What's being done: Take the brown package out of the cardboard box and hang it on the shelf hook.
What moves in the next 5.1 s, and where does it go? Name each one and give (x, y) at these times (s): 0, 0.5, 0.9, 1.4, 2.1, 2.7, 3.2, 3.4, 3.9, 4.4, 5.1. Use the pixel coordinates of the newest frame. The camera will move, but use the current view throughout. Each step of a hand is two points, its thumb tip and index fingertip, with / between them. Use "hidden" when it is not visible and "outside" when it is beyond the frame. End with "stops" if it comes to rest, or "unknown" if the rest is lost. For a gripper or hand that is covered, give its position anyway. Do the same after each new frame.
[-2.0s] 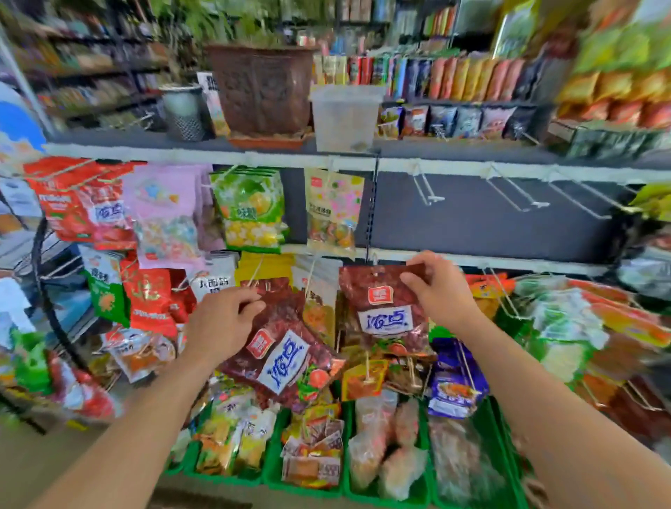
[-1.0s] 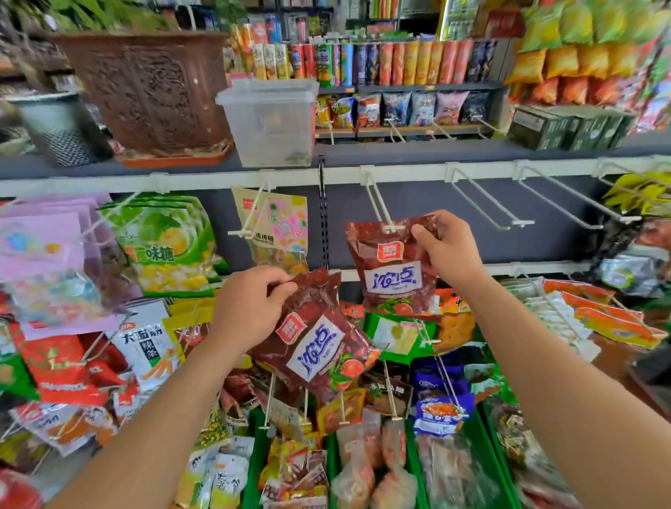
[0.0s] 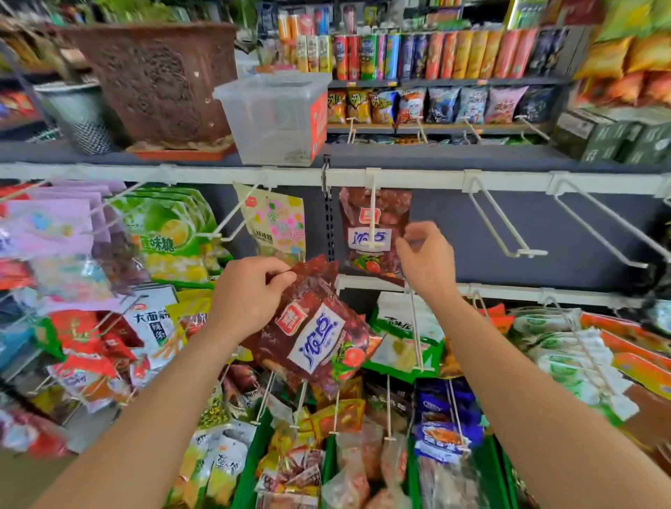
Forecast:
brown candy package: (315, 332) (301, 348) (326, 317) (348, 326) (365, 303) (365, 310) (375, 268) (375, 242) (354, 245) stops
brown candy package: hidden hidden (287, 325) (298, 331) (304, 335) (291, 344) (293, 341) (299, 333) (310, 329) (315, 331) (326, 331)
left hand: (292, 270)/(291, 274) (299, 276)/(300, 274) (286, 268)/(287, 264) (292, 273)/(293, 273) (289, 279)/(292, 277) (276, 285)/(277, 281) (279, 283)/(279, 280) (285, 278)/(285, 275) (298, 273)/(299, 273) (304, 275)/(300, 277) (311, 290)/(312, 281)
right hand: (399, 237)/(406, 229) (321, 307)/(337, 303) (363, 289)/(375, 292) (399, 290)/(410, 294) (401, 265)/(415, 276) (404, 267)/(417, 278) (406, 242)/(416, 254) (404, 225)/(412, 236) (382, 279)/(384, 277) (328, 302)/(342, 276) (341, 298)/(330, 275)

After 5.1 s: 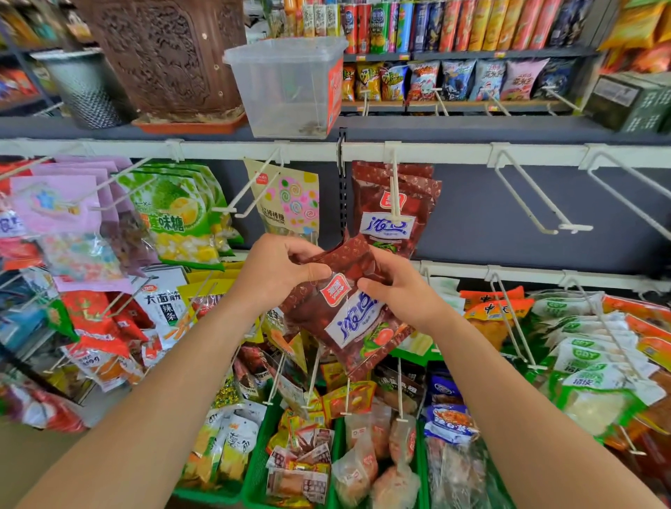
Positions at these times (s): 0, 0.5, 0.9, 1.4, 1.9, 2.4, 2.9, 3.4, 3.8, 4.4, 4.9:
brown candy package: (348, 311) (348, 309) (350, 307) (353, 300) (410, 299) (404, 272) (392, 228) (391, 220) (391, 220) (391, 220) hidden
brown candy package: hidden hidden hidden (301, 322) (319, 298) (307, 307) (303, 315) (327, 309) (374, 312) (399, 272) (390, 237)
brown candy package: hidden hidden hidden hidden hidden hidden hidden hidden (304, 322) (302, 313) (308, 295)
left hand: (331, 269)/(332, 259) (324, 260)/(323, 258) (299, 276)/(303, 252) (288, 267)/(290, 249) (290, 247)/(299, 239) (281, 256)/(292, 249) (278, 260)/(288, 254) (309, 250)/(308, 241) (322, 276)/(321, 260) (301, 265)/(300, 262) (306, 251)/(305, 248)
right hand: (360, 278)/(349, 254) (354, 274)/(353, 266) (363, 268)/(358, 269) (367, 261)/(361, 266) (434, 268)/(436, 271) (431, 240)/(430, 245) (418, 216)/(431, 221) (365, 273)/(374, 264) (409, 269)/(417, 268) (430, 220)/(438, 228) (421, 191)/(430, 198)

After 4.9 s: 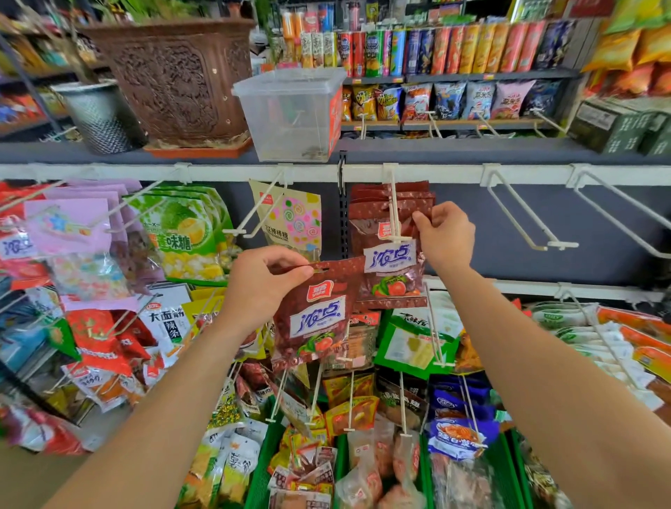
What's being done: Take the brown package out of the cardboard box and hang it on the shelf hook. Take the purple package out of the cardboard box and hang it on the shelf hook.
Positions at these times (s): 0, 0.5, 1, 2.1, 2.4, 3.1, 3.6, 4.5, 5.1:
brown candy package: (390, 254) (394, 231) (394, 231) hidden hidden hidden hidden hidden hidden
brown candy package: (317, 312) (348, 312) (403, 303) (386, 265) (383, 257) (352, 300) hidden hidden hidden
left hand: (311, 269)/(310, 266) (339, 260)/(339, 259) (340, 281)/(331, 258) (314, 323)/(305, 298) (307, 339)/(295, 316) outside outside outside outside
right hand: (418, 209)/(427, 216) (381, 277)/(387, 263) (428, 249)/(426, 251) (382, 312)/(384, 274) (379, 300)/(382, 264) (146, 508)/(156, 449) outside outside outside

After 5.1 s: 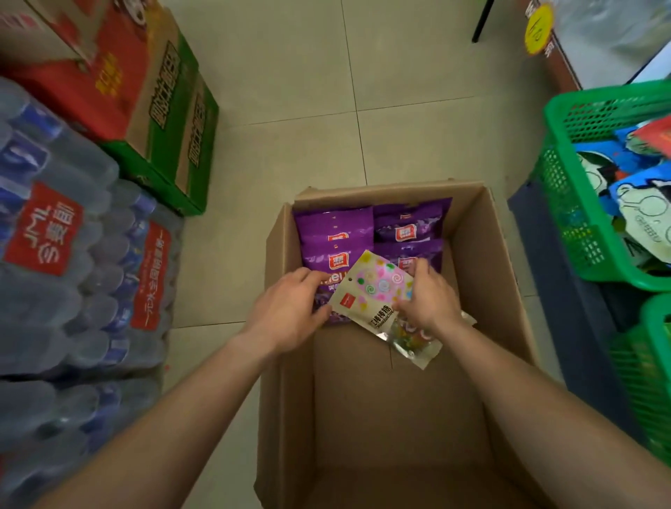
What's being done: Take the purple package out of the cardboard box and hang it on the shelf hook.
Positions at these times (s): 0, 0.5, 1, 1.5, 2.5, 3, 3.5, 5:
cream lollipop package: (388, 306) (397, 296) (424, 313) (429, 308) (425, 309) (425, 307) (401, 310) (388, 306)
purple gummy package: (333, 278) (333, 278) (333, 278) (333, 278) (333, 278) (333, 278) (359, 293) (359, 302)
bunch of purple gummy packages: (335, 228) (335, 228) (335, 228) (335, 228) (348, 227) (354, 230) (355, 239) (364, 250)
left hand: (334, 303)/(328, 268) (361, 288)/(356, 273) (353, 273)/(340, 254) (339, 258)/(339, 242) (341, 247)/(334, 237) (341, 245)/(333, 216) (346, 233)/(344, 225) (349, 252)/(354, 245)
right hand: (390, 307)/(409, 275) (415, 295)/(427, 259) (423, 282)/(424, 276) (440, 272)/(444, 275) (438, 272)/(442, 269) (439, 271)/(443, 268) (399, 268)/(396, 265) (393, 258)/(392, 258)

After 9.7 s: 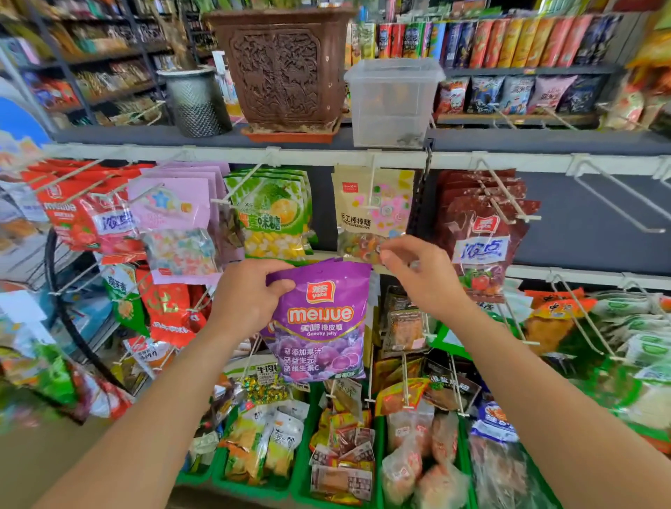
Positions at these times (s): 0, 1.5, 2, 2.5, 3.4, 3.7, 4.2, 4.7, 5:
purple gummy package: (322, 322) (669, 421) outside outside (586, 211) (665, 215) stops
purple gummy package: hidden (558, 378) (629, 372) (572, 364) (600, 325) (604, 321) (600, 325) (619, 313) (602, 317)
bunch of purple gummy packages: (270, 334) hidden hidden hidden hidden hidden hidden (587, 314) (583, 312)
left hand: (291, 277)/(292, 268) (581, 347)/(604, 327) (607, 318)/(628, 303) (542, 304)/(563, 295) (568, 268)/(585, 259) (577, 265)/(593, 257) (585, 265)/(592, 258) (586, 278)/(617, 251) (585, 269)/(614, 249)
right hand: (383, 253)/(380, 248) (655, 348)/outside outside outside (603, 194)/(606, 194) (656, 245)/(642, 246) (607, 269)/(608, 262) (623, 256)/(615, 253) (638, 260)/(622, 257)

